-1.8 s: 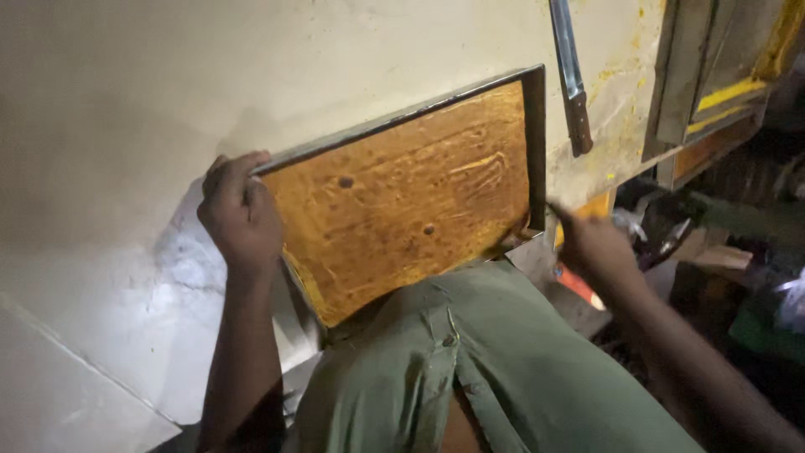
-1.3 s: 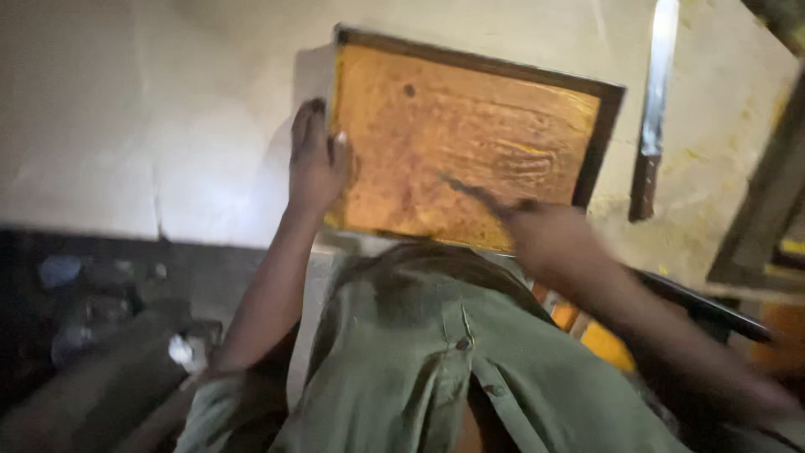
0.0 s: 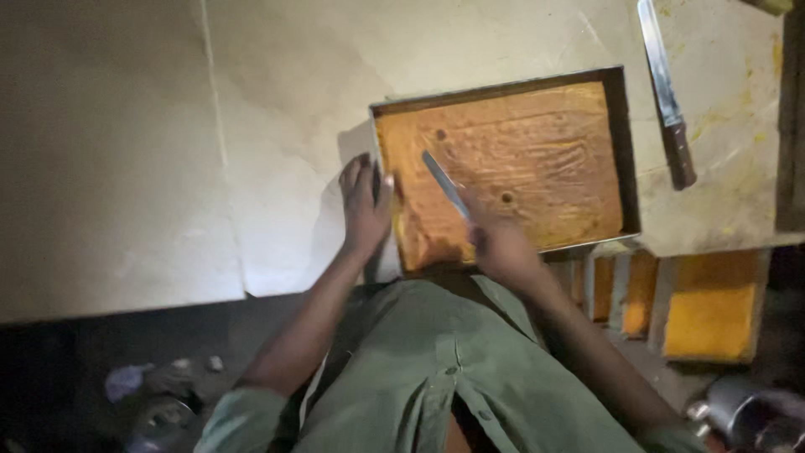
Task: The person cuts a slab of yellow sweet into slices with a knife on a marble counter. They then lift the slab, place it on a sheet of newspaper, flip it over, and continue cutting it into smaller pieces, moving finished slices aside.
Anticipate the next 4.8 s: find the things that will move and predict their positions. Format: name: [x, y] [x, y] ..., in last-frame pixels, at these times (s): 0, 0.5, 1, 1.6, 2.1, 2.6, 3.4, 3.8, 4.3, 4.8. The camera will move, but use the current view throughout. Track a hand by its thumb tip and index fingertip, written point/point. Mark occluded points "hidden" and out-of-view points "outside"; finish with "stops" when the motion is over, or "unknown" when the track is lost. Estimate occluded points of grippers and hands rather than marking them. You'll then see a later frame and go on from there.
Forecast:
rectangular metal baking tray: [506, 170] [501, 167] [503, 170] [492, 175] [505, 128] [459, 148] [465, 114] [621, 78] outside outside
yellow cake slab: [501, 174] [500, 173] [502, 175] [478, 178] [492, 142] hidden hidden hidden [455, 157] [455, 157]
small palette knife: [453, 193] [391, 174] [416, 264] [731, 105] [782, 150] [782, 150] [782, 150] hidden hidden hidden
left hand: [385, 173]/[368, 152] [399, 110]/[386, 109] [401, 111]/[394, 105] [381, 95]/[370, 95] [343, 128]/[326, 134] [308, 192]/[305, 169] [332, 121]/[308, 80] [433, 116]/[426, 86] [671, 163]/[681, 119] [569, 175]/[567, 155]
right hand: [475, 234]/[462, 179] [392, 194]/[391, 154] [443, 288]/[434, 257] [693, 134]/[721, 111] [656, 124]/[653, 130] [578, 184]/[580, 172] [597, 128]/[606, 94] [744, 160]/[751, 111] outside outside

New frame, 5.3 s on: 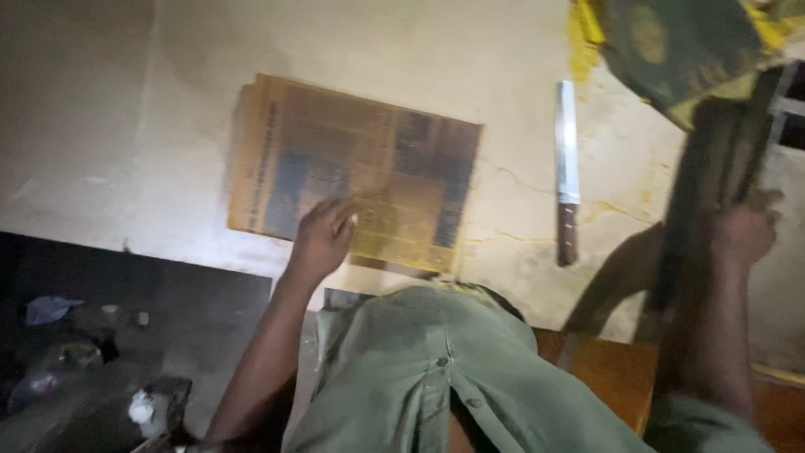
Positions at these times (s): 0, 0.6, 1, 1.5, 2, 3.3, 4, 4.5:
yellow cake slab: [356, 174] [371, 184] [377, 188] [362, 173] stops
greasy newspaper sheet: [356, 170] [375, 185] [384, 192] [402, 181] [686, 66] hidden hidden hidden
greasy newspaper sheet: hidden hidden hidden [299, 194] [299, 194] [354, 228] [377, 244] [384, 246]
left hand: [352, 216]/[353, 198] [284, 101]/[286, 98] [289, 111]/[287, 109] [390, 260]/[393, 249] [310, 228]/[312, 214] [257, 248]/[272, 231] [351, 310]/[350, 269] [308, 284]/[324, 269]
right hand: [709, 200]/[754, 198] [524, 204]/[539, 201] [477, 181]/[491, 189] [407, 215]/[396, 180] outside [391, 223]/[389, 193] [412, 271]/[406, 268] [408, 264]/[413, 233]

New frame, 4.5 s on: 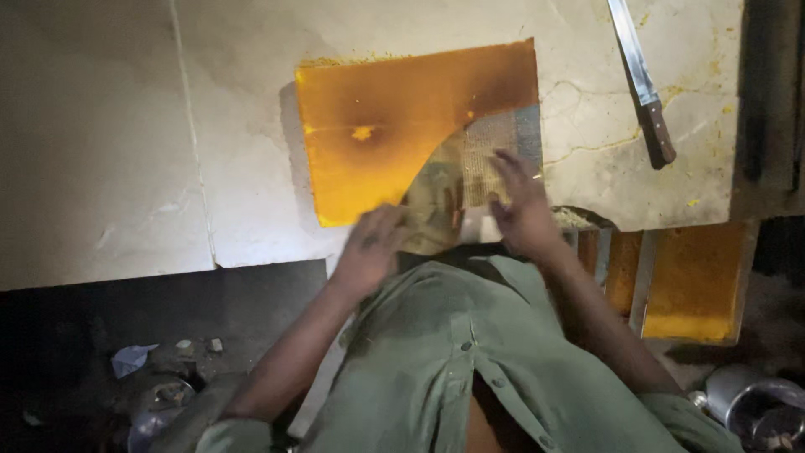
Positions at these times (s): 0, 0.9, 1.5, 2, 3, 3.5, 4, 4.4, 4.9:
yellow cake slab: [421, 132] [421, 132] [431, 134] [430, 0] outside outside [419, 75] [417, 134] [422, 128]
long knife with wooden handle: [642, 82] [642, 82] [642, 82] [642, 82] [642, 82] [642, 82] [642, 82] [638, 72] [583, 81]
left hand: [395, 247]/[408, 227] [409, 246]/[392, 219] [342, 183]/[367, 162] [299, 72]/[281, 54] [602, 193]/[608, 148] outside [364, 24]/outside [326, 149]/[300, 119] [340, 201]/[299, 158]

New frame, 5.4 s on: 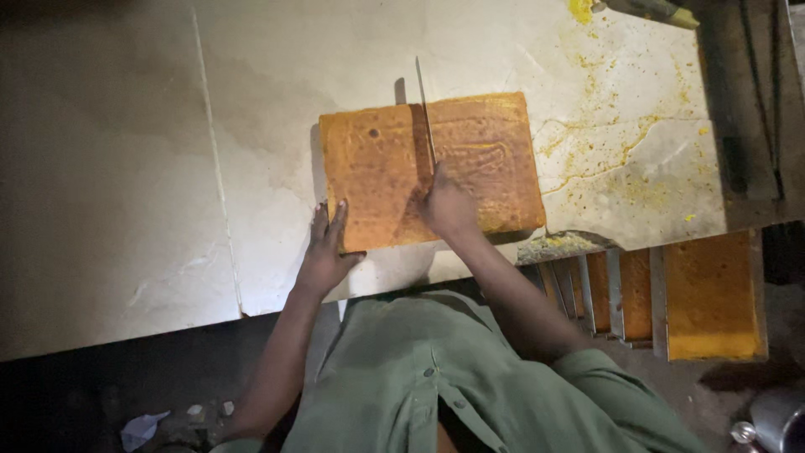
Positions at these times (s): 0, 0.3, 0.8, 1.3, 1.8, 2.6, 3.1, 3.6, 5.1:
long knife with wooden handle: [429, 138] [430, 138] [434, 145] [437, 174] [449, 210] [386, 133] [382, 126] [405, 240] [473, 113]
left hand: [366, 259]/[342, 200] [390, 257]/[367, 190] [426, 248]/[415, 196] [425, 239]/[417, 189] [419, 250]/[411, 195] [370, 258]/[355, 207] [376, 254]/[356, 202] [378, 249]/[357, 197] [474, 238]/[470, 185]
right hand: [415, 193]/[442, 170] [414, 193]/[440, 176] [420, 195]/[443, 172] [436, 231]/[444, 201] [451, 277]/[462, 246] [382, 194]/[396, 166] [363, 185]/[382, 165] [406, 300]/[413, 267] [471, 171]/[488, 148]

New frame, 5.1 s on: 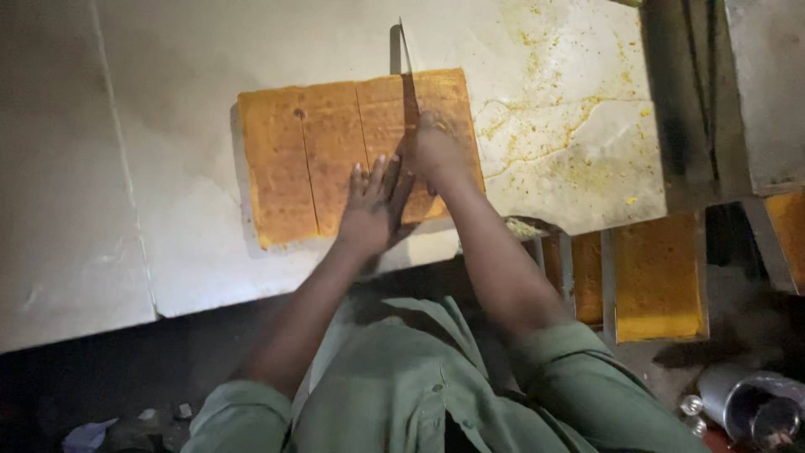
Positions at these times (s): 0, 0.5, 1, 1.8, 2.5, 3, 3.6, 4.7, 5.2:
yellow cake slab: [361, 157] [361, 157] [361, 154] [568, 129] stops
long knife with wooden handle: [414, 94] [442, 229] [463, 275] [501, 118] [444, 180] [408, 219] [407, 249] [383, 176] [366, 118]
yellow cake strip: [277, 167] [277, 167] [277, 168] [391, 147] [318, 165] [327, 234] [324, 236] [332, 180] [333, 180]
left hand: [414, 226]/[407, 170] [416, 225]/[411, 170] [291, 182]/[272, 141] [361, 125]/[350, 85] [371, 198]/[367, 124] [399, 230]/[386, 183] [397, 228]/[384, 183] [345, 193]/[334, 146] [324, 242]/[323, 210]
right hand: [409, 156]/[427, 131] [448, 281]/[457, 252] [448, 331]/[465, 317] [460, 190]/[468, 175] [454, 329]/[458, 312] [425, 279]/[431, 261] [420, 324]/[427, 294] [389, 247]/[400, 215] [357, 188]/[375, 164]

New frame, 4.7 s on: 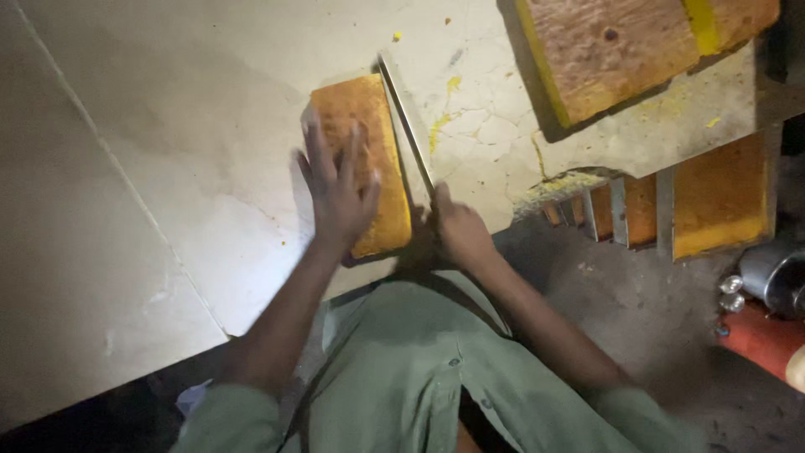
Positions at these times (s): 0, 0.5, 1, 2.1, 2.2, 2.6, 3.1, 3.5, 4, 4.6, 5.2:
long knife with wooden handle: [413, 141] [382, 77] [406, 188] [425, 202] [458, 72] [504, 116] [474, 200] [444, 137] [461, 167] [462, 183] [457, 183]
yellow cake strip: [361, 166] [361, 161] [361, 161] [285, 44] [284, 48] [332, 142] [398, 224] [392, 223] [395, 220] stops
left hand: [376, 173]/[354, 124] [364, 229]/[355, 195] [393, 217]/[375, 184] [321, 74]/[278, 22] [337, 51]/outside [395, 140]/[356, 64] [464, 219]/[445, 167] [461, 190]/[443, 150] [462, 192]/[441, 152] [457, 192]/[434, 152] [449, 193]/[428, 153]
right hand: [433, 219]/[440, 183] [388, 164]/[403, 131] [424, 260]/[428, 230] [495, 194]/[485, 176] [513, 121]/[517, 112] [505, 142]/[520, 124] [506, 267]/[506, 241] [474, 226]/[482, 191] [492, 247]/[496, 211] [493, 258]/[495, 226] [484, 265]/[486, 221]

